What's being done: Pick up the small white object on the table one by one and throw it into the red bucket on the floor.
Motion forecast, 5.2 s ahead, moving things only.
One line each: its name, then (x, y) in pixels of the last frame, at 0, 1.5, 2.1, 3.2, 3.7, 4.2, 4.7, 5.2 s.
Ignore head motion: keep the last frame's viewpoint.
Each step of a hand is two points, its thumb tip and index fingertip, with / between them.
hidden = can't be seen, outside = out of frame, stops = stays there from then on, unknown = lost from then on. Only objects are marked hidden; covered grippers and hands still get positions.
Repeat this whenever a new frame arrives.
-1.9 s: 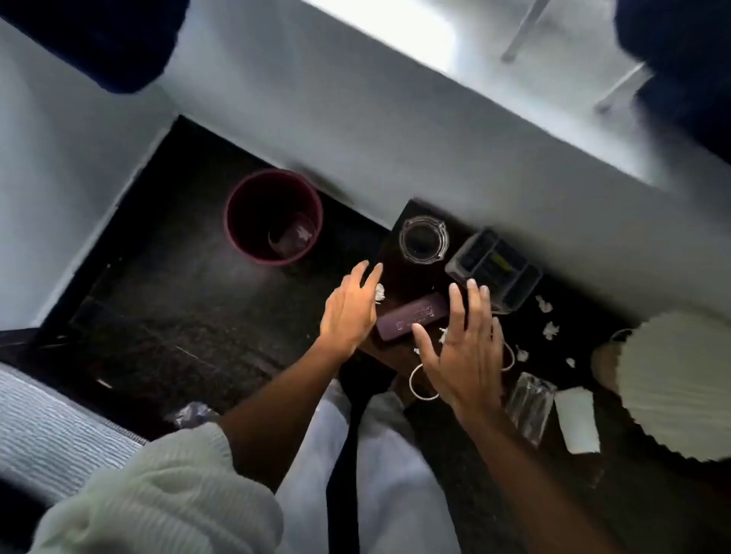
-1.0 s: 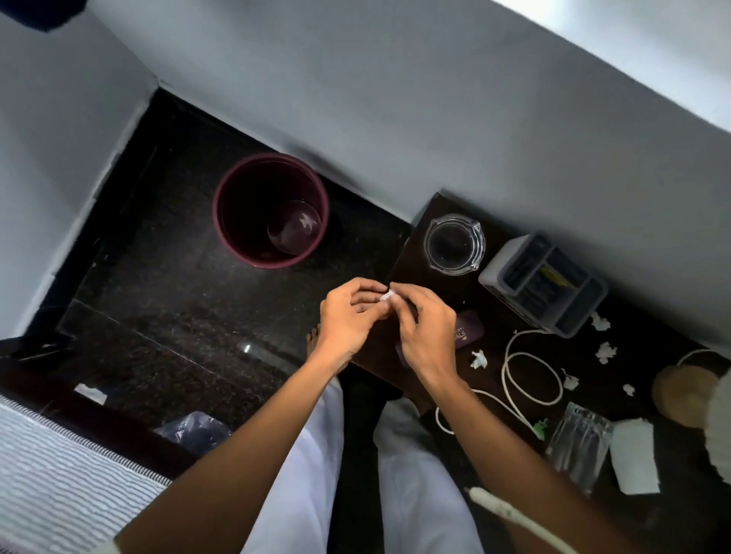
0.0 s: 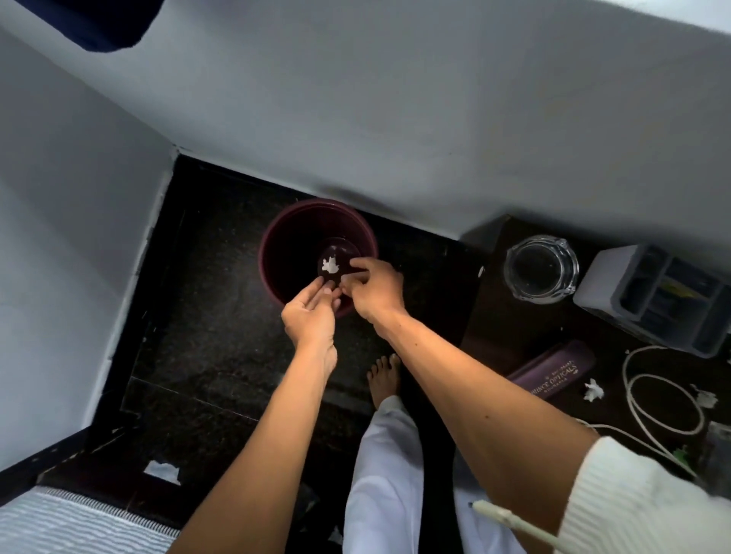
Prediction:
crumpled white paper scrap: (330, 265) (311, 264) stops
crumpled white paper scrap: (593, 391) (588, 385) (598, 382) (401, 320) (340, 272) hidden hidden hidden
left hand: (327, 294)/(320, 281) (558, 394)/(574, 387) (555, 388)/(569, 378) (394, 322)/(394, 318) (323, 283)/(327, 274) (439, 331)/(452, 326) (601, 383)/(608, 378) (626, 377)/(642, 376)
right hand: (351, 279)/(353, 262) (603, 394)/(601, 394) (605, 384)/(602, 379) (466, 356)/(471, 336) (481, 354)/(478, 342) (543, 375)/(545, 356) outside outside

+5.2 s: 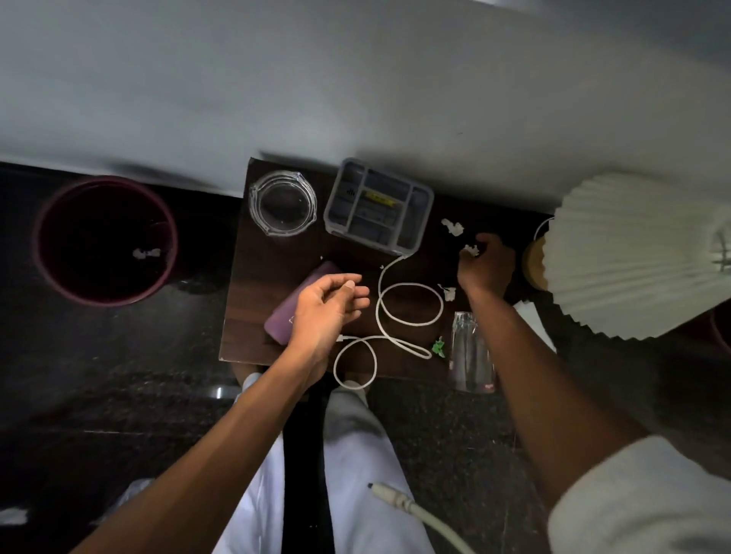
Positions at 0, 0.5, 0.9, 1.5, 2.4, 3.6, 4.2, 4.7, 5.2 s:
crumpled white paper scrap: (471, 249) (450, 259) (371, 287) (264, 286) (94, 234) hidden hidden hidden hidden
crumpled white paper scrap: (449, 294) (449, 294) (449, 294) (449, 294) (449, 294) (449, 294) (449, 291) (425, 288) (324, 283)
left hand: (348, 284)/(360, 280) (359, 287)/(371, 281) (357, 288)/(366, 279) (260, 281)/(259, 273) (76, 240)/(78, 235) (298, 294)/(308, 289) (331, 281)/(342, 277) (345, 283)/(352, 277) (323, 283)/(336, 282)
right hand: (468, 251)/(481, 237) (444, 260)/(449, 251) (367, 293)/(379, 279) (262, 307)/(270, 271) (273, 294)/(276, 275) (378, 299)/(376, 291) (453, 299)/(447, 277) (431, 290)/(429, 283) (325, 289)/(326, 284)

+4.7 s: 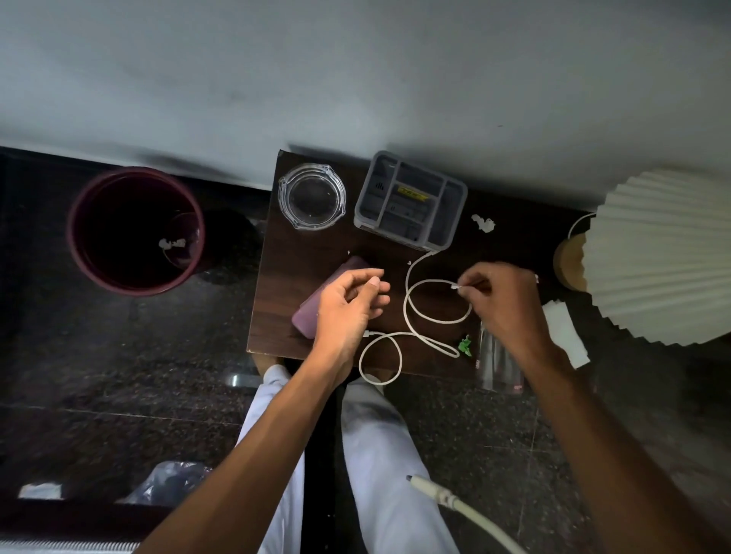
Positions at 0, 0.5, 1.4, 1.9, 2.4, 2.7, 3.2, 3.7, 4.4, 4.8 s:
crumpled white paper scrap: (456, 286) (354, 279) (161, 249) (132, 234) hidden hidden hidden hidden hidden hidden
crumpled white paper scrap: (483, 224) (483, 224) (483, 224) (483, 224) (483, 224) (483, 224) (483, 224) (477, 237) (410, 286) (344, 276)
left hand: (375, 280)/(383, 274) (355, 279)/(368, 278) (156, 246)/(155, 244) (98, 240)/(111, 237) (235, 265)/(250, 261) (315, 270)/(328, 268) (358, 278)/(369, 275) (373, 279)/(383, 275) (397, 284)/(405, 276) (344, 276)/(345, 267)
right hand: (462, 288)/(460, 281) (357, 285)/(358, 280) (273, 288)/(277, 272) (255, 272)/(257, 262) (304, 281)/(310, 263) (404, 278)/(412, 267) (488, 238)/(501, 224) (477, 236)/(476, 232) (403, 285)/(422, 265) (346, 280)/(359, 251)

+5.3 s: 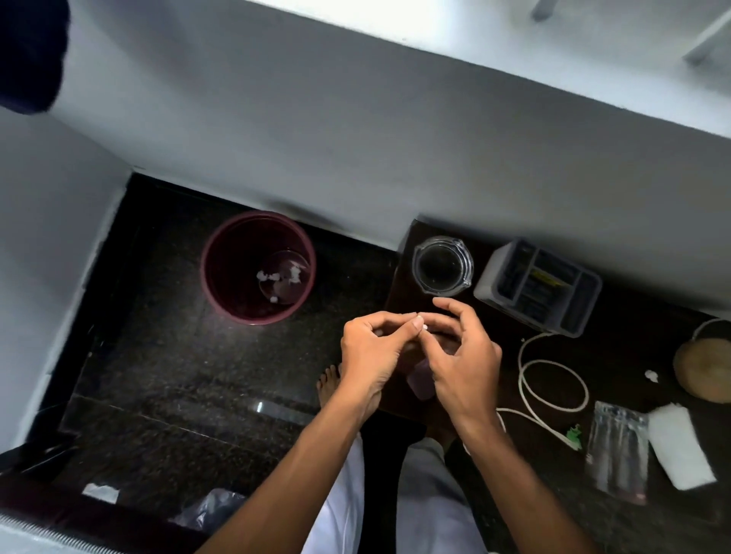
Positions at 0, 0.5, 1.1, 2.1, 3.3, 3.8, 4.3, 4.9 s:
crumpled white paper scrap: (421, 324) (350, 294) (255, 274) hidden hidden hidden hidden hidden
tiny white paper scrap: (651, 376) (651, 376) (651, 376) (651, 376) hidden (561, 366) (471, 316) hidden
left hand: (421, 322)/(419, 319) (346, 291)/(348, 287) (253, 275)/(242, 272) (498, 327)/(507, 332) (568, 349)/(575, 352) (578, 360)/(585, 355) (486, 320)/(490, 318) (311, 277)/(309, 271)
right hand: (420, 326)/(433, 301) (378, 306)/(386, 279) (378, 308)/(385, 283) (595, 359)/(596, 347) (637, 374)/(631, 370) (590, 370)/(593, 364) (532, 345)/(532, 333) (446, 322)/(446, 310)

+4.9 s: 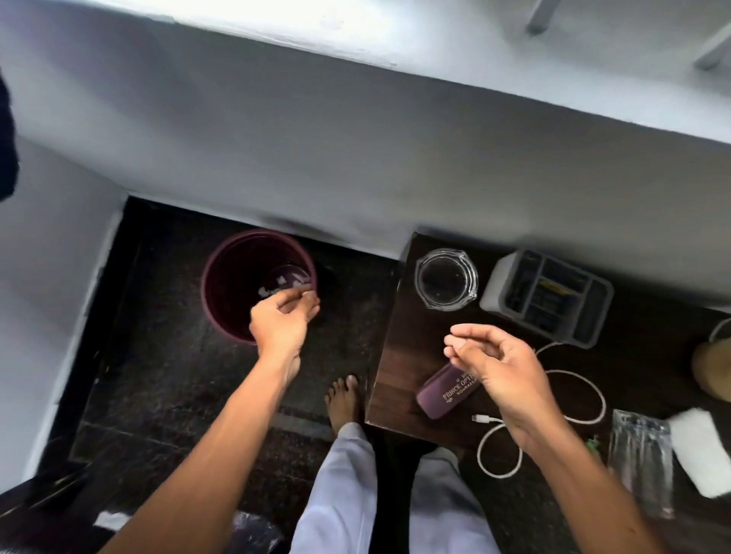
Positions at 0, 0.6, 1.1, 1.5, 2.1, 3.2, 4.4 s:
small green scrap: (593, 445) (593, 445) (593, 445) (593, 445) hidden hidden (478, 335)
left hand: (311, 299)/(309, 292) (252, 291)/(241, 284) (452, 337)/(461, 338) (539, 366)/(554, 368) (548, 376)/(558, 377) (524, 367)/(536, 367) (492, 332)/(488, 332)
right hand: (452, 341)/(452, 330) (465, 358)/(466, 340) (574, 405)/(576, 396) (617, 450)/(615, 434) (607, 463)/(601, 455) (610, 470)/(606, 460) (494, 343)/(496, 337)

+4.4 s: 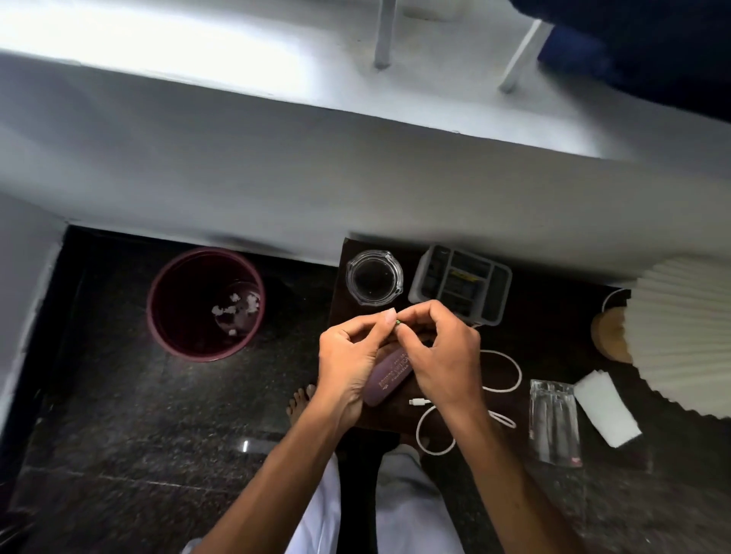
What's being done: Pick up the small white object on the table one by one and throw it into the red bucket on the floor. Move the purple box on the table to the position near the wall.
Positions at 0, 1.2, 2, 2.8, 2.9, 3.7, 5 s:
small green scrap: (396, 321) (182, 298) hidden hidden hidden hidden hidden
purple glasses case: (389, 369) (389, 369) (389, 369) (399, 367) (406, 366) (550, 351) (558, 296)
left hand: (395, 313)/(397, 316) (175, 294)/(175, 294) (284, 347)/(289, 348) (374, 388)/(363, 379) (376, 386)/(365, 376) (524, 363)/(504, 335) (554, 309)/(514, 281)
right hand: (400, 323)/(401, 318) (385, 326)/(381, 321) (418, 354)/(422, 336) (411, 356)/(432, 329) (419, 358)/(443, 330) (570, 351)/(592, 347) (565, 314)/(582, 305)

